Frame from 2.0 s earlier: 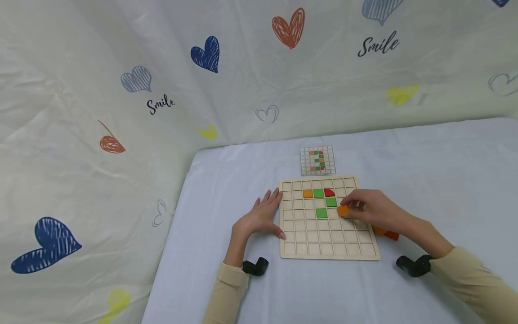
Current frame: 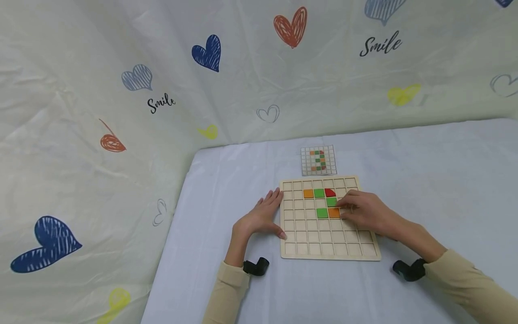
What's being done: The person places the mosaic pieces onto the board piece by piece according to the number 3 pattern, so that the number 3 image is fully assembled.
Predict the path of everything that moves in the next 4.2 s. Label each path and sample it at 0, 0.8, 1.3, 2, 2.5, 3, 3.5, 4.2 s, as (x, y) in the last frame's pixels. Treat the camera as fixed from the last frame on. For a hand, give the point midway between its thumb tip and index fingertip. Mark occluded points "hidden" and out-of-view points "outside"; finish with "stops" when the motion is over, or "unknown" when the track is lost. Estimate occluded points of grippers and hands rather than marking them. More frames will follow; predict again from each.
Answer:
green square mosaic tile: hidden (390, 219) (390, 218) (390, 217) (386, 215) (374, 211) (360, 215) (345, 222)
right hand: (346, 213) (379, 222) (394, 224) (395, 220) (392, 215) (384, 214) (372, 218) (353, 225)

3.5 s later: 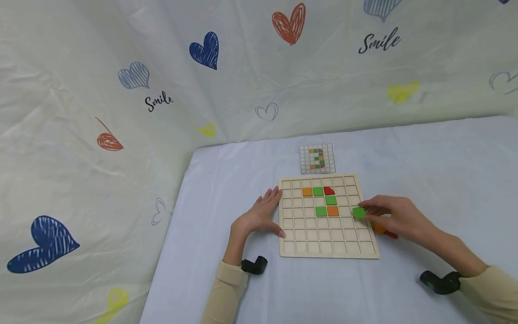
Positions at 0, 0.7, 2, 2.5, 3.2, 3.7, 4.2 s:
green square mosaic tile: (359, 213) (343, 220) (335, 222) stops
right hand: (370, 215) (352, 223) (358, 224) (378, 224) (380, 220) (381, 221) (385, 225)

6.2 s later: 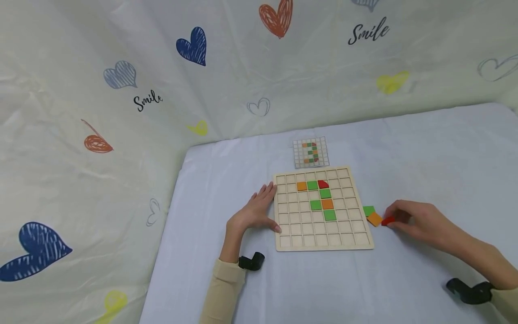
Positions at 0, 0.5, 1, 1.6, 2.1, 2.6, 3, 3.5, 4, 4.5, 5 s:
red quarter-circle mosaic tile: (388, 221) (386, 215) (360, 216) (339, 224) (332, 226) stops
right hand: (396, 223) (392, 219) (367, 219) (345, 227) (339, 229) (338, 229) (338, 230) (354, 223) (373, 218) (377, 220) (379, 221)

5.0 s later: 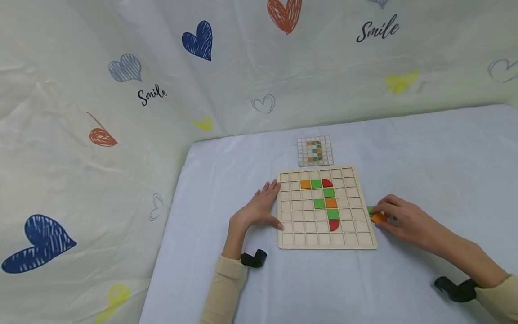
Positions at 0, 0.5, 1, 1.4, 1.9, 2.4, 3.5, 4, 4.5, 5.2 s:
green square mosaic tile: (372, 210) (372, 210) (372, 210) (372, 210) (372, 210) (374, 210) (365, 211) (349, 217) (332, 222) (323, 226)
right hand: (383, 222) (383, 222) (384, 221) (385, 220) (383, 215) (379, 215) (375, 213) (357, 220) (341, 227) (332, 229)

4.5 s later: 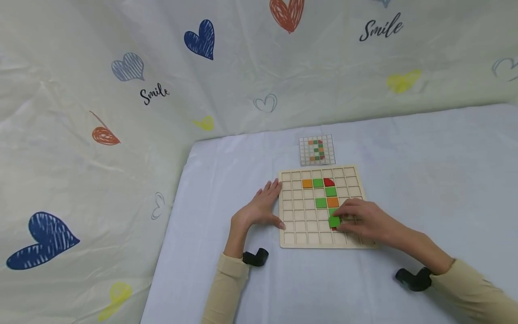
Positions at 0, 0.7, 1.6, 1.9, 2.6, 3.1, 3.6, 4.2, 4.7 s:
green square mosaic tile: (334, 221) (325, 225) stops
orange square mosaic tile: (384, 221) (384, 221) (384, 221) (384, 221) (384, 221) (387, 224) (388, 227) (379, 215) (359, 214)
right hand: (343, 226) (333, 229) (334, 229) (346, 227) (377, 226) (390, 230) (390, 227) (387, 218) (369, 217)

